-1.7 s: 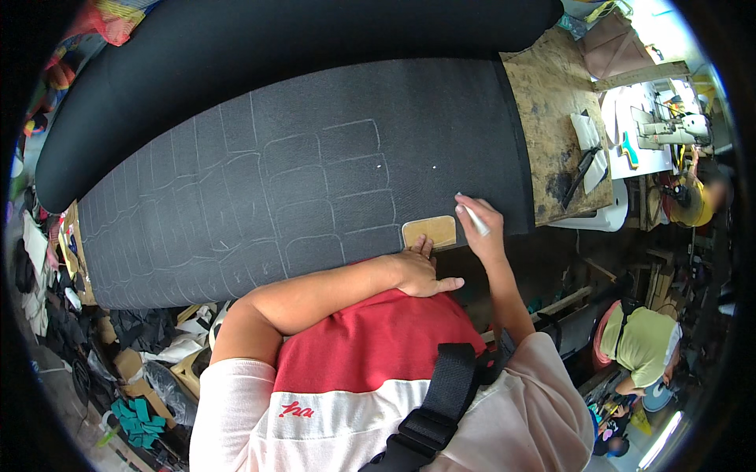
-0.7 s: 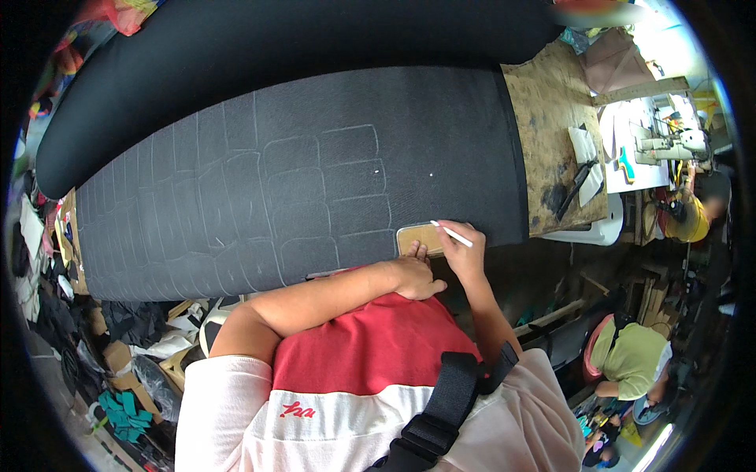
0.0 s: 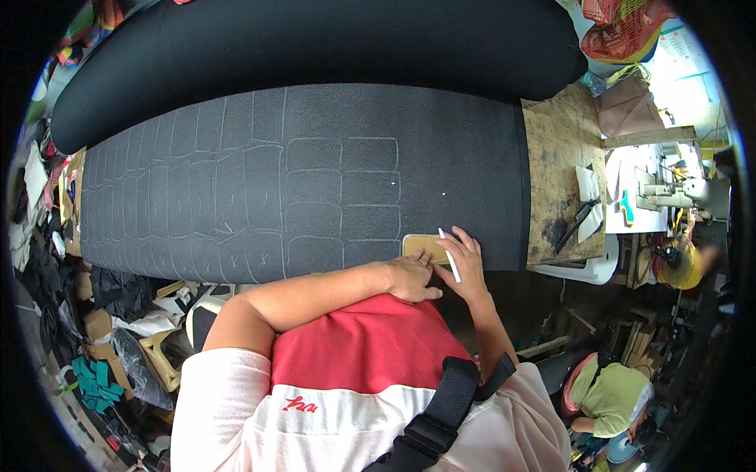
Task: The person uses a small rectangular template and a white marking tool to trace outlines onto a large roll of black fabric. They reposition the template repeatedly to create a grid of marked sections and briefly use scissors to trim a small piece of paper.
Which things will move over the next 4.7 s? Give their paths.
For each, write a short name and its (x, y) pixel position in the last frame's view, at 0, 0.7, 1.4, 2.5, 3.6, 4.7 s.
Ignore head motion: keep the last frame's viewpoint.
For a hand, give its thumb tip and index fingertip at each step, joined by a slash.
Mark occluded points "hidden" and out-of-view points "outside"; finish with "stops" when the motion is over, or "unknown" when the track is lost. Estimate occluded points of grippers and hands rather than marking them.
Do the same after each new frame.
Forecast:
tan rectangular template: (426, 249) (425, 224) (425, 222) (425, 189) (429, 158) (447, 155)
white marking pen: (450, 256) (452, 225) (449, 206) (456, 176) (465, 176) (484, 179)
left hand: (439, 294)/(428, 263) (410, 239)/(417, 215) (410, 238)/(416, 217) (412, 202)/(413, 183) (415, 171)/(418, 154) (433, 158)/(430, 155)
right hand: (436, 266)/(438, 240) (443, 239)/(442, 211) (432, 202)/(432, 202) (441, 170)/(441, 169) (446, 171)/(448, 175) (464, 168)/(469, 166)

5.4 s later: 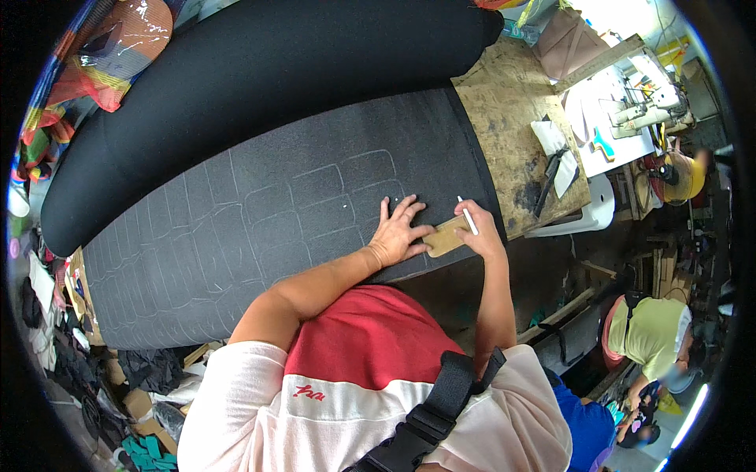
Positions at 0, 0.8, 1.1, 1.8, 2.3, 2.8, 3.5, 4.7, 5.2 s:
tan rectangular template: (446, 236) (443, 248) (435, 253) (439, 216) (432, 220) (440, 217) (424, 188) (416, 158) (421, 158)
white marking pen: (468, 216) (468, 233) (449, 237) (481, 250) (450, 205) (474, 202) (451, 176) (444, 148) (458, 135)
left hand: (426, 249)/(431, 232) (433, 264)/(441, 245) (430, 264)/(438, 246) (425, 237)/(431, 218) (421, 235)/(429, 216) (423, 234)/(431, 217) (411, 205)/(419, 186) (402, 173)/(409, 156) (403, 176)/(412, 159)
right hand: (458, 231)/(460, 213) (453, 230)/(453, 221) (440, 235)/(443, 231) (469, 242)/(467, 243) (435, 200)/(435, 201) (463, 195)/(465, 195) (437, 170)/(437, 171) (429, 143)/(431, 143) (441, 133)/(442, 136)

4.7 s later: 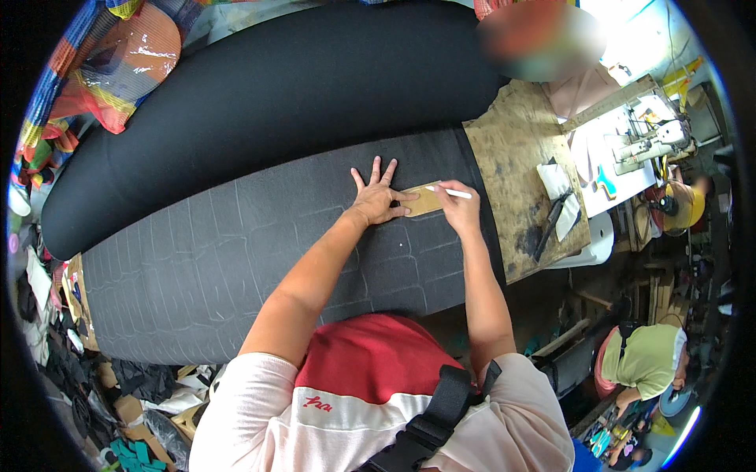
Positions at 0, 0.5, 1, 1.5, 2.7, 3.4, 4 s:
tan rectangular template: (422, 199) (427, 200) (383, 192) (170, 326) (176, 326) (178, 329) (174, 336)
white marking pen: (450, 192) (465, 177) (460, 242) (446, 304) (341, 224) (456, 240) (484, 195)
left hand: (407, 214)/(415, 197) (408, 218)/(418, 200) (372, 214)/(371, 193) (182, 330)/(174, 334) (182, 330)/(174, 337) (183, 332)/(194, 339) (181, 338)/(186, 346)
right hand: (436, 187)/(437, 187) (448, 174)/(448, 177) (446, 234)/(446, 227) (438, 297)/(433, 292) (340, 230)/(338, 223) (445, 239)/(445, 239) (462, 193)/(483, 186)

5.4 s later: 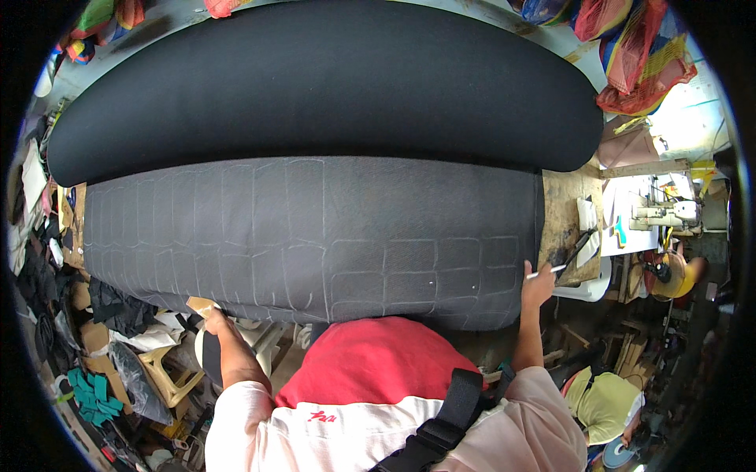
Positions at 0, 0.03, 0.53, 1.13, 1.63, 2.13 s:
tan rectangular template: (202, 306) (201, 305) (168, 278) (357, 234) (360, 224) (351, 222)
white marking pen: (547, 271) (548, 266) (483, 61) (383, 205) (367, 204) (373, 209)
dark fabric sheet with traced outlines: (331, 248) (331, 248) (317, 238) stops
large black fabric roll: (328, 80) (328, 80) (332, 61) (316, 81) stops
left hand: (211, 306)/(214, 315) (211, 306)/(215, 315) (178, 281)/(177, 285) (347, 240)/(347, 246) (376, 283)/(365, 269) (382, 273)/(366, 235)
right hand: (527, 258)/(541, 265) (528, 253)/(544, 257) (452, 67)/(469, 36) (362, 238)/(360, 201) (365, 217)/(347, 195) (358, 215)/(357, 209)

